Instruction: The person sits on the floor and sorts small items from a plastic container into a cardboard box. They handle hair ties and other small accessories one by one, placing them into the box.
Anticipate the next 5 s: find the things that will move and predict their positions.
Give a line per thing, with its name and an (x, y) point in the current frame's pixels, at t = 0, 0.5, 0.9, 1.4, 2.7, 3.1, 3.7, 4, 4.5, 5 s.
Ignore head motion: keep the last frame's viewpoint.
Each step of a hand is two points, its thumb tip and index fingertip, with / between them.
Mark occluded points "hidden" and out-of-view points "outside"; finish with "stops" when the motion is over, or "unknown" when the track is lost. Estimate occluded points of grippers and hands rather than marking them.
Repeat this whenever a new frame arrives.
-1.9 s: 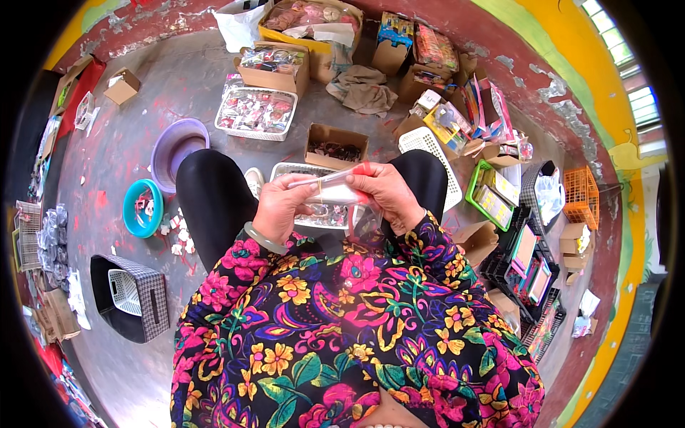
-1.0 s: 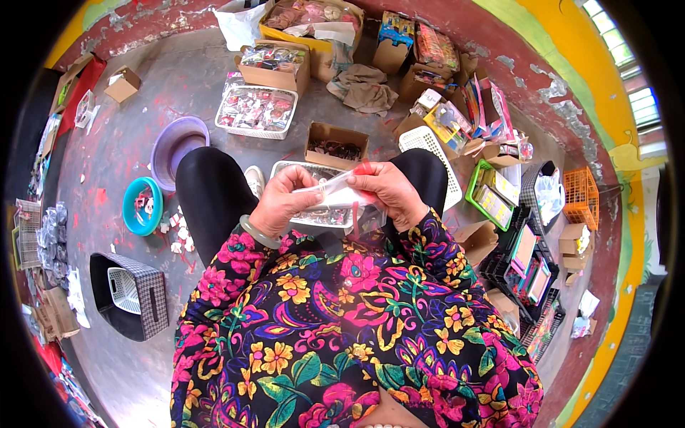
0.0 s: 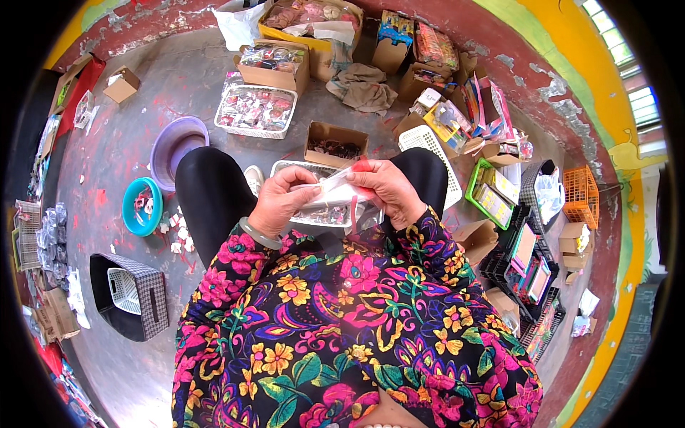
stack of clear plastic bags with red strips: (337, 189) (333, 188) (334, 187) (337, 186) (333, 158) (335, 159) (335, 192) (332, 185) (330, 191) (286, 184)
thin yellow rubber band: (323, 194) (320, 191) (319, 191) (316, 190) (316, 170) (323, 160) (327, 200) (326, 198) (331, 205) (286, 204)
single clear bag with red strip: (364, 215) (362, 215) (362, 214) (363, 213) (348, 199) (352, 198) (366, 215) (372, 212) (367, 220) (378, 212)
left hand: (316, 191)/(314, 182) (312, 186)/(306, 177) (315, 190)/(314, 183) (311, 194)/(309, 186) (318, 195)/(317, 190) (292, 175)/(286, 155) (320, 190)/(319, 190) (318, 184)/(322, 182) (323, 195)/(333, 186) (277, 197)/(293, 178)
right hand: (350, 174)/(346, 175) (348, 173)/(344, 174) (349, 171)/(345, 172) (352, 171)/(349, 169) (360, 153)/(358, 155) (363, 152)/(360, 154) (349, 168)/(345, 169) (352, 166)/(344, 162) (347, 179)/(336, 171) (358, 157)/(346, 156)

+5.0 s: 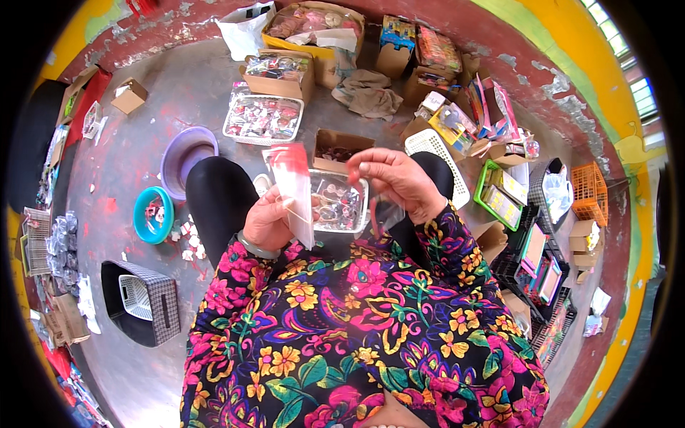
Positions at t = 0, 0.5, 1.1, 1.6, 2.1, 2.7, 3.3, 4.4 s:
stack of clear plastic bags with red strips: (293, 190) (274, 179) (316, 168) (344, 170) (347, 183) (347, 174) (360, 165) (379, 148)
thin yellow rubber band: (294, 210) (273, 198) (318, 177) (345, 178) (345, 198) (340, 185) (346, 186) (340, 183)
single clear bag with red strip: (384, 216) (369, 214) (345, 218) (369, 215) (369, 210) (363, 209) (367, 200) (382, 186)
left hand: (285, 204)/(300, 185) (271, 189)/(281, 172) (308, 175)/(317, 164) (330, 172)/(342, 164) (335, 190)/(342, 178) (333, 185)/(340, 174) (333, 183)/(340, 180) (319, 174)/(327, 173)
right hand: (363, 163)/(351, 162) (342, 163)/(332, 166) (329, 171)/(325, 174) (362, 174)/(357, 175) (362, 168)/(353, 165) (362, 169)/(355, 165) (375, 160)/(371, 158) (399, 150)/(396, 150)

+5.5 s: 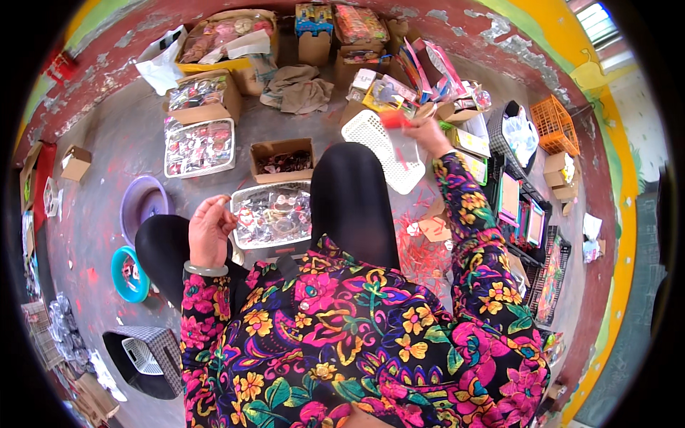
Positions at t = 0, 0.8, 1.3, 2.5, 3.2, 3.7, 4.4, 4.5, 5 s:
stack of clear plastic bags with red strips: (400, 137) (370, 153) (370, 153) (370, 153) (370, 153) (370, 153) hidden hidden hidden
single clear bag with red strip: hidden hidden hidden hidden hidden (400, 180) (250, 218) (246, 229) (213, 204)
left hand: (219, 201)/(226, 199) (221, 205)/(227, 205) (102, 250)/(103, 241) (154, 278)/(136, 263) (162, 249)/(146, 234) (163, 242)/(148, 227) (259, 240)/(220, 194) (247, 240)/(215, 199) (207, 219)/(211, 215)
right hand: (403, 129)/(404, 127) (378, 116)/(379, 121) (263, 178)/(261, 177) (279, 218)/(283, 218) (409, 134)/(408, 134) (409, 159)/(407, 167) (261, 153)/(245, 172) (247, 175)/(235, 194) (262, 179)/(257, 195)

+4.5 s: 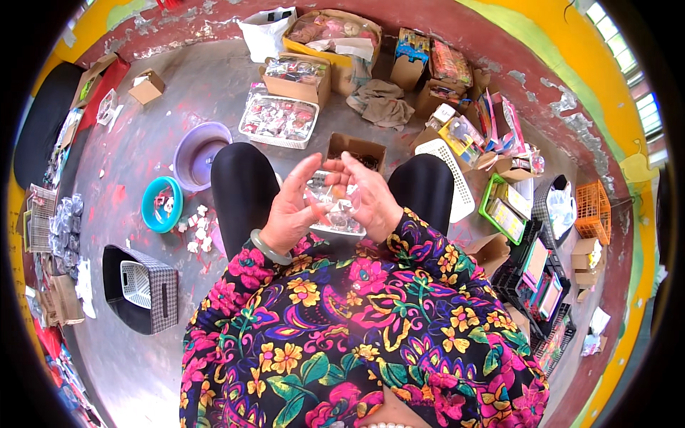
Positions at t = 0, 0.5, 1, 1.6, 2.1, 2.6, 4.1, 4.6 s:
single clear bag with red strip: (332, 199) (312, 163) (326, 163) (338, 194) (346, 198) (341, 200) (334, 176) (339, 193)
left hand: (331, 208)/(315, 159) (301, 173)/(305, 172) (313, 187)/(321, 171) (329, 197)/(332, 184) (330, 193)/(342, 191) (332, 195)/(344, 191) (326, 199)/(339, 179) (335, 198)/(342, 180)
right hand: (351, 152)/(330, 164) (356, 163)/(345, 175) (344, 167)/(332, 179) (351, 194)/(348, 190) (351, 190)/(348, 186) (347, 192)/(346, 187) (344, 175)/(345, 180) (349, 189)/(349, 184)

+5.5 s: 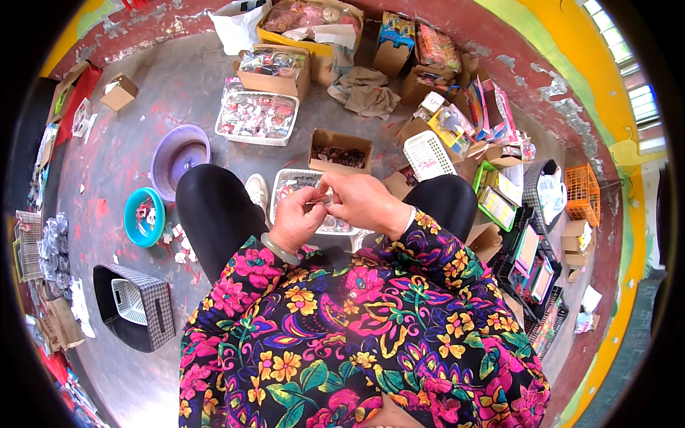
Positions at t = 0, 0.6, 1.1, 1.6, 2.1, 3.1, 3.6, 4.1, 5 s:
single clear bag with red strip: (324, 202) (325, 206) (330, 214) (332, 219) (335, 205) (334, 207) (331, 213) (340, 209) (328, 198)
left hand: (320, 203)/(325, 198) (313, 207)/(319, 206) (310, 216)/(320, 212) (308, 222)/(319, 217) (319, 209)/(328, 204) (318, 205)/(326, 203) (313, 215)/(321, 209) (316, 211)/(325, 207) (309, 191)/(316, 190)
right hand: (332, 204)/(329, 188) (356, 133)/(351, 134) (343, 168)/(337, 167) (344, 172)/(347, 170) (347, 149)/(350, 150) (359, 150)/(359, 151) (356, 169)/(357, 168) (356, 154)/(357, 154) (375, 102)/(369, 104)

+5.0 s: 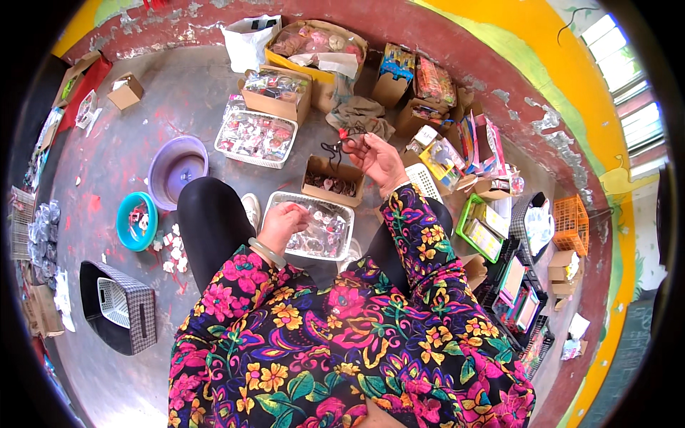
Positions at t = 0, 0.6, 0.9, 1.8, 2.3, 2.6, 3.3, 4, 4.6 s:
dark hair tie with red ornament: (338, 146) (327, 164) (328, 172) (310, 198) (311, 205) (312, 205) (315, 198) (309, 201) (314, 205)
left hand: (299, 213)/(306, 213) (301, 212)/(308, 211) (301, 207)/(306, 207) (305, 207)/(312, 206) (302, 203)/(312, 205) (303, 204)/(314, 207) (302, 202)/(311, 203) (302, 202)/(312, 203) (314, 211)/(321, 203)
right hand: (366, 136)/(360, 137) (340, 154)/(332, 155) (352, 153)/(340, 156) (315, 200)/(309, 186) (321, 206)/(306, 193) (320, 208)/(309, 192) (319, 193)/(315, 181) (317, 200)/(308, 186) (323, 204)/(308, 189)

